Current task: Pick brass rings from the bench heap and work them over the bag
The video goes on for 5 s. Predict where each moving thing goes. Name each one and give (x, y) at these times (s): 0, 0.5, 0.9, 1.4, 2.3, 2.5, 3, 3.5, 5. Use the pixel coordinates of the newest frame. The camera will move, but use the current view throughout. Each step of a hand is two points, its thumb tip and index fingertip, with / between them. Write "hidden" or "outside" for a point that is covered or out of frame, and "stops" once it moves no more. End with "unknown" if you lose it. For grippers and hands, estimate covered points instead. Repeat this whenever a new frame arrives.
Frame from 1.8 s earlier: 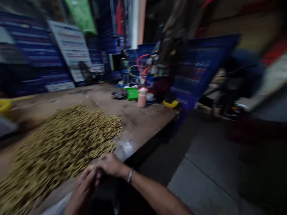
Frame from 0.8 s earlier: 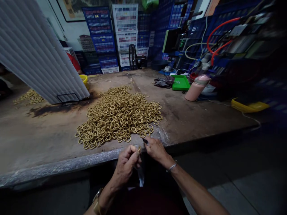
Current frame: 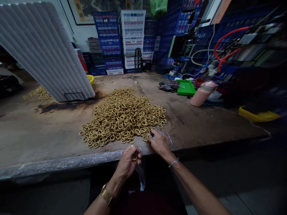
small black snips: (152, 134) (147, 139) (148, 140) (141, 149) (153, 135) (148, 138) (143, 143) (143, 144) (149, 139)
brass ring: (146, 139) (139, 146) (139, 147) (137, 148) hidden hidden hidden hidden hidden
brass ring: hidden hidden hidden hidden (145, 138) (145, 139) (136, 148) (135, 148) hidden
right hand: (150, 136)/(149, 134) (139, 141)/(141, 144) (140, 141)/(142, 146) (142, 151)/(139, 152) (155, 139)/(153, 136) (148, 141)/(146, 138) (137, 143)/(137, 148) (137, 143)/(137, 146) (144, 139)/(143, 138)

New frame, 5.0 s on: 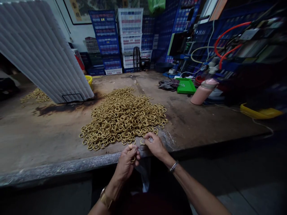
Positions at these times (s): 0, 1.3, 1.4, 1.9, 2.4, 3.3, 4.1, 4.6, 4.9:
small black snips: (150, 140) (140, 150) (140, 150) (143, 133) (140, 130) (139, 134) (143, 138) (142, 150) (143, 144)
bunch of brass rings: hidden hidden hidden (133, 172) (130, 176) hidden hidden hidden hidden
brass ring: (143, 142) (136, 148) (136, 148) hidden hidden hidden hidden hidden hidden
brass ring: hidden hidden hidden hidden hidden (134, 140) (135, 140) (133, 152) (136, 153)
left hand: (137, 148)/(137, 149) (136, 147)/(137, 152) (136, 148)/(137, 153) (138, 159)/(138, 163) (133, 162)/(134, 169) (131, 135)/(131, 136) (134, 140)/(133, 139) (134, 149)/(133, 155) (131, 156)/(132, 150)
right hand: (146, 140)/(145, 139) (142, 153)/(139, 153) (143, 151)/(140, 151) (143, 135)/(142, 131) (141, 133)/(140, 132) (138, 136)/(137, 133) (138, 138)/(135, 140) (135, 152)/(138, 157) (136, 150)/(138, 156)

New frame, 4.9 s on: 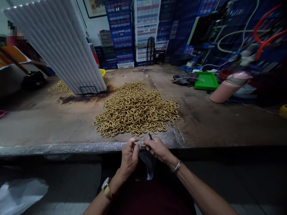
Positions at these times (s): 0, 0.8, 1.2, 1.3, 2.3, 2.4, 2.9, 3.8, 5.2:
small black snips: (151, 137) (147, 138) (147, 139) (149, 137) (144, 145) (144, 142) (139, 132) (147, 133) (144, 136)
brass ring: (143, 144) (141, 144) (140, 144) (140, 144) (140, 148) (141, 150) hidden hidden hidden
brass ring: hidden hidden hidden hidden hidden hidden hidden (139, 136) (141, 145)
left hand: (138, 145)/(139, 140) (140, 144)/(140, 146) (140, 144)/(141, 150) (139, 144)/(139, 149) (139, 150)/(138, 155) (139, 151)/(138, 155) (132, 145)/(134, 144) (138, 136)/(140, 138) (138, 144)/(139, 150)
right hand: (143, 141)/(145, 147) (140, 140)/(142, 145) (140, 141)/(142, 147) (142, 139)/(143, 145) (144, 148)/(142, 150) (145, 145)/(143, 145) (140, 135)/(138, 132) (140, 133)/(141, 138) (144, 138)/(142, 138)

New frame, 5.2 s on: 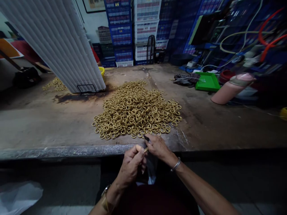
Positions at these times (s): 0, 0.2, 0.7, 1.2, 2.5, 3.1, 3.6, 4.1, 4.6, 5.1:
small black snips: (147, 139) (145, 134) (141, 132) (145, 132) (147, 139) (142, 144) (149, 134) (140, 131) (143, 129) (150, 136)
bunch of brass rings: hidden (135, 158) (133, 154) hidden hidden hidden (135, 153) (130, 153) hidden hidden
brass ring: hidden hidden hidden (142, 136) (140, 141) (139, 141) (140, 144) hidden hidden hidden
brass ring: hidden hidden hidden hidden hidden hidden hidden hidden (140, 134) (140, 140)
left hand: (142, 149)/(142, 155) (137, 144)/(139, 151) (135, 145)/(137, 146) (136, 138)/(136, 138) (141, 142)/(142, 146) (139, 142)/(140, 145) (137, 144)/(139, 149) (131, 143)/(135, 143) (135, 139)/(135, 137) (140, 140)/(142, 145)
right hand: (147, 141)/(144, 140) (145, 137)/(143, 134) (141, 133)/(142, 134) (143, 134)/(142, 131) (140, 139)/(142, 143) (144, 147)/(142, 148) (147, 135)/(146, 134) (139, 134)/(141, 132) (142, 132)/(143, 130) (141, 136)/(144, 139)

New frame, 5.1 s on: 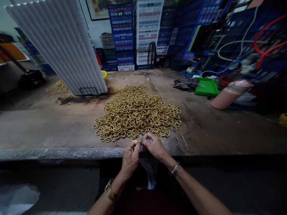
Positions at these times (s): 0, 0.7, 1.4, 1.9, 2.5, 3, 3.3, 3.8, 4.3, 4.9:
small black snips: (150, 139) (150, 144) (144, 151) (148, 140) (146, 138) (151, 138) (156, 138) (155, 145) (157, 144) (157, 142)
brass ring: hidden hidden hidden (145, 141) (145, 143) (149, 144) (150, 144) (148, 145) (150, 149) (147, 148)
left hand: (141, 143)/(142, 147) (141, 146)/(143, 150) (142, 150)/(143, 155) (141, 177)/(142, 178) (142, 150)/(143, 155) (146, 143)/(146, 143) (148, 144)/(147, 144) (147, 147)/(148, 148) (150, 151)/(149, 153) (146, 149)/(148, 153)
right hand: (141, 139)/(144, 142) (146, 144)/(145, 147) (148, 152)/(144, 152) (147, 142)/(148, 140) (147, 141)/(147, 138) (151, 142)/(149, 137) (155, 141)/(153, 139) (151, 144)/(150, 148) (150, 144)/(151, 150) (149, 144)/(149, 148)

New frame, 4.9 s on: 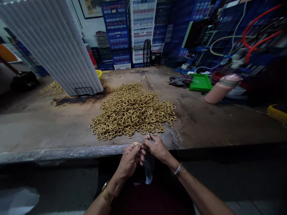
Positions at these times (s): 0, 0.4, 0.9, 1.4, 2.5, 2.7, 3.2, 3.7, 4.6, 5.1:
small black snips: (151, 138) (143, 147) (142, 147) (146, 131) (150, 132) (150, 135) (149, 136) (144, 142) (140, 126) (146, 131)
brass ring: (142, 144) (139, 144) (140, 143) (137, 149) hidden hidden hidden hidden (130, 154) hidden
brass ring: hidden hidden hidden hidden (143, 139) (141, 139) (141, 141) (141, 140) (131, 149) hidden
left hand: (140, 144)/(143, 148) (138, 143)/(140, 149) (138, 144)/(140, 150) (137, 145)/(139, 148) (143, 143)/(146, 139) (142, 141)/(144, 141) (140, 140)/(141, 147) (140, 139)/(140, 145) (131, 140)/(134, 146) (137, 142)/(140, 137)
right hand: (144, 140)/(144, 144) (145, 150)/(141, 150) (145, 150)/(141, 149) (146, 134)/(145, 130) (144, 137)/(144, 136) (142, 137)/(144, 139) (142, 136)/(144, 141) (144, 144)/(141, 146) (141, 127)/(141, 127) (140, 137)/(141, 136)

